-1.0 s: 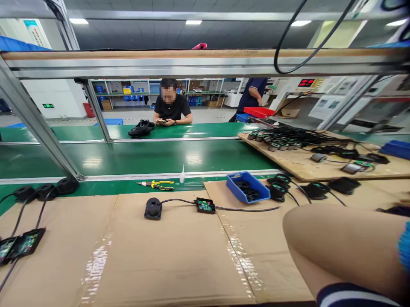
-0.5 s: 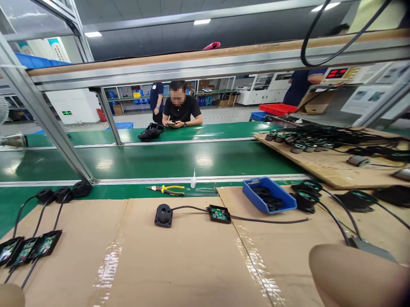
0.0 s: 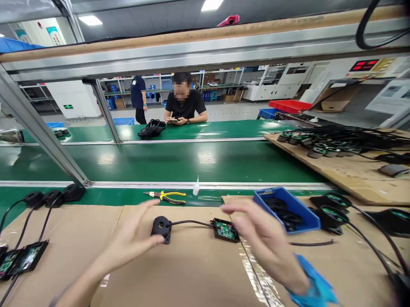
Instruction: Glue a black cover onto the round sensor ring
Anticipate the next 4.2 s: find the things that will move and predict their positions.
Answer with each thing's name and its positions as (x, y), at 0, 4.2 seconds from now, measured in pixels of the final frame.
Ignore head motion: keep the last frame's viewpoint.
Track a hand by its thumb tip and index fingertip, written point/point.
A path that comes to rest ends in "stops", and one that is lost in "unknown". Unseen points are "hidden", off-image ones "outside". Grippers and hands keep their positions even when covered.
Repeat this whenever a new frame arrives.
round sensor ring with cable and circuit box: (332, 219) (167, 227)
left hand: (160, 239)/(159, 208) (166, 217)/(173, 216)
right hand: (227, 222)/(218, 217) (265, 267)/(259, 238)

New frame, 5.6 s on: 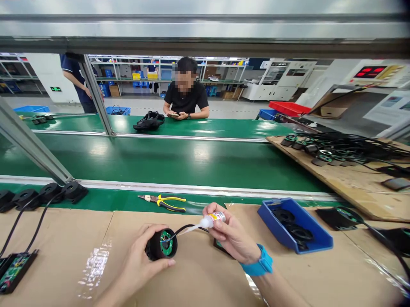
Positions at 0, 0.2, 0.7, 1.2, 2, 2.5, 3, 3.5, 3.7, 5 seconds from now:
round sensor ring with cable and circuit box: (163, 245) (164, 246) (166, 251) (169, 256) (170, 259) (170, 259) (169, 258) (169, 258) (171, 257) (183, 273)
small white glue bottle: (212, 220) (210, 220) (210, 223) (208, 237) (204, 246) (205, 247) (204, 250) (206, 247) (219, 242) (205, 261)
left hand: (174, 259)/(169, 231) (173, 261)/(167, 233) (175, 266)/(170, 239) (174, 271)/(173, 244) (172, 271)/(174, 248) (173, 271)/(174, 249) (176, 270)/(174, 246) (175, 271)/(175, 245) (183, 278)/(177, 247) (193, 299)/(182, 264)
right hand: (214, 221)/(210, 216) (212, 218)/(204, 215) (206, 220)/(204, 221) (197, 243)/(199, 237) (194, 254)/(197, 247) (195, 259)/(195, 246) (194, 263)/(194, 251) (196, 256)/(197, 247) (211, 249)/(210, 240) (193, 273)/(192, 258)

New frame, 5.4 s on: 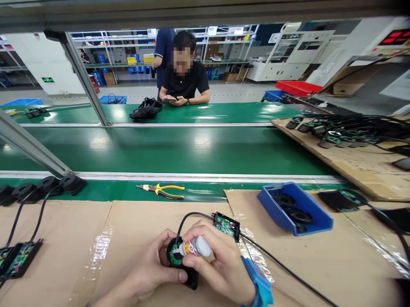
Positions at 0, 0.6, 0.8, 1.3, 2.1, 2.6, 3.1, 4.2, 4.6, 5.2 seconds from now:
round sensor ring with cable and circuit box: (179, 258) (180, 254) (174, 246) (165, 238) (166, 239) (165, 245) (162, 239) (166, 242) stops
small white glue bottle: (195, 247) (204, 234) (229, 199) (204, 182) stops
black notched round cover: hidden hidden hidden hidden hidden (194, 230) (164, 234) (164, 241) stops
left hand: (189, 282)/(179, 249) (187, 275)/(178, 245) (182, 262)/(172, 233) (167, 246)/(170, 224) (169, 249)/(172, 224) (173, 250)/(174, 227) (166, 242)/(166, 216) (159, 253)/(170, 246) (161, 253)/(173, 246) (162, 251)/(172, 248)
right hand: (185, 258)/(185, 244) (196, 241)/(196, 233) (220, 200)/(220, 194) (200, 183)/(202, 180) (272, 199)/(273, 196) (201, 237)/(210, 231) (175, 241)/(175, 241) (191, 244)/(185, 245) stops

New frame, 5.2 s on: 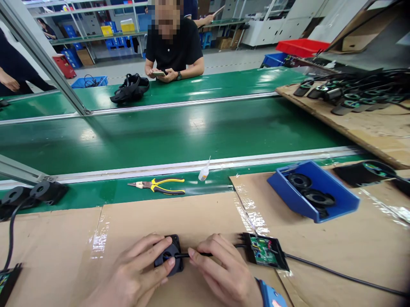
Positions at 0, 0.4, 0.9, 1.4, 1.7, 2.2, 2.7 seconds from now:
left hand: (163, 270)/(175, 263) (170, 273)/(175, 268) (157, 269)/(175, 259) (173, 244)/(171, 243) (174, 245)/(168, 243) (178, 247)/(168, 246) (167, 254)/(175, 242)
right hand: (200, 256)/(190, 255) (200, 256)/(192, 255) (194, 285)/(183, 269) (175, 256)/(168, 239) (174, 255)/(165, 249) (166, 262)/(165, 242) (166, 260)/(165, 244)

